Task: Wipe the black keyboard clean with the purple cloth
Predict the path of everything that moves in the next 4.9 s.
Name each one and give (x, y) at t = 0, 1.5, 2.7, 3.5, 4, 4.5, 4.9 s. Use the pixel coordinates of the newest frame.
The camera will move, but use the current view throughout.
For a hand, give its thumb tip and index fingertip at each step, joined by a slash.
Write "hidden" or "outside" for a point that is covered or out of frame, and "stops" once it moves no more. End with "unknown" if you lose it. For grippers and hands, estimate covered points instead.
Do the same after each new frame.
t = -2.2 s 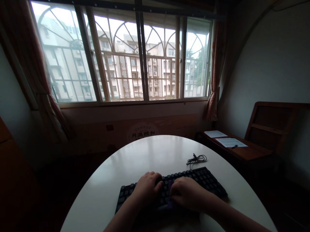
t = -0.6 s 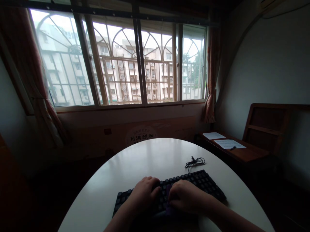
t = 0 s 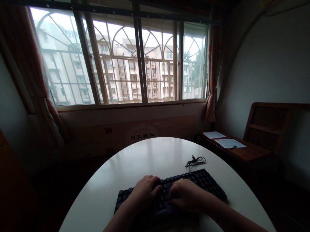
purple cloth: (170, 198) (170, 197) (171, 197) (179, 198) (176, 196) stops
right hand: (174, 203)/(171, 204) (175, 203)/(172, 204) (175, 204)/(173, 206) (183, 200)/(185, 206) (180, 201)/(179, 205) stops

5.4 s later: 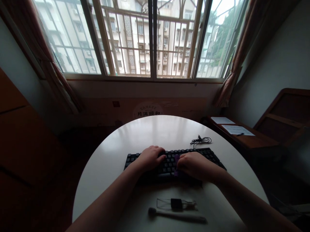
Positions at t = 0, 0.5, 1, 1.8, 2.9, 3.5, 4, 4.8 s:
purple cloth: (177, 164) (183, 166) (190, 168) (183, 172) (184, 172) (194, 161) (235, 144) (200, 174)
right hand: (180, 168)/(181, 173) (187, 167)/(185, 171) (191, 168)/(189, 171) (183, 169)/(181, 171) (184, 168)/(182, 170) (192, 151)/(191, 151) (247, 136)/(246, 132) (200, 167)/(198, 167)

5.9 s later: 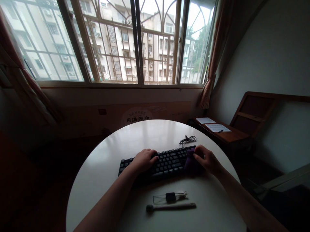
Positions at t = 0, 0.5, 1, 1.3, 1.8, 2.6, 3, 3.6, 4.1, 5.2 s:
purple cloth: (191, 162) (200, 157) (218, 168) (207, 175) stops
right hand: (194, 154)/(194, 153) (205, 146)/(204, 145) (211, 151)/(208, 155) (197, 160)/(193, 160) (197, 160)/(195, 160) (196, 159)/(194, 160) (198, 159)/(196, 162) (199, 160)/(195, 161) (201, 157)/(199, 156) (201, 159)/(198, 159)

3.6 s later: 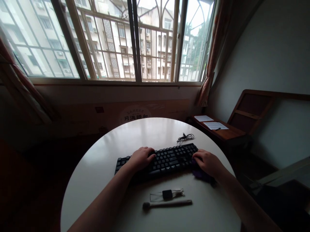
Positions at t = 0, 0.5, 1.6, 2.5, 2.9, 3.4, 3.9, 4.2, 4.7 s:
purple cloth: (201, 173) (203, 170) (202, 171) (206, 170) (205, 171) (204, 170) (211, 172) (207, 171) (209, 174)
right hand: (196, 157)/(192, 159) (197, 154)/(195, 154) (198, 156)/(195, 157) (202, 156)/(198, 157) (201, 155)/(197, 156) (201, 155)/(197, 155) (210, 159)/(207, 158) (206, 156)/(202, 155) (208, 164)/(202, 160)

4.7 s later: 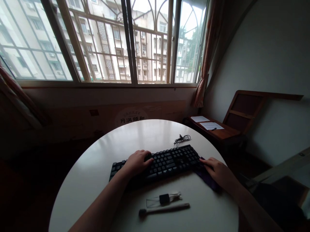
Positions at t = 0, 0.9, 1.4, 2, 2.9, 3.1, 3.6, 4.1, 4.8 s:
purple cloth: (206, 176) (205, 170) (204, 167) (205, 168) (202, 162) (202, 163) (201, 161) (203, 162) (203, 156)
left hand: (153, 160)/(151, 155) (152, 159)/(151, 156) (152, 159)/(151, 155) (152, 159)/(151, 156) (152, 160)/(151, 156) (152, 160)/(151, 156) (152, 160)/(151, 155) (152, 160)/(151, 155) (130, 155)/(126, 162)
right hand: (205, 165)/(199, 161) (199, 156)/(196, 151) (198, 155)/(195, 149) (203, 156)/(203, 151) (199, 156)/(195, 145) (197, 154)/(194, 145) (199, 157)/(193, 145) (198, 154)/(195, 149) (203, 147)/(204, 140)

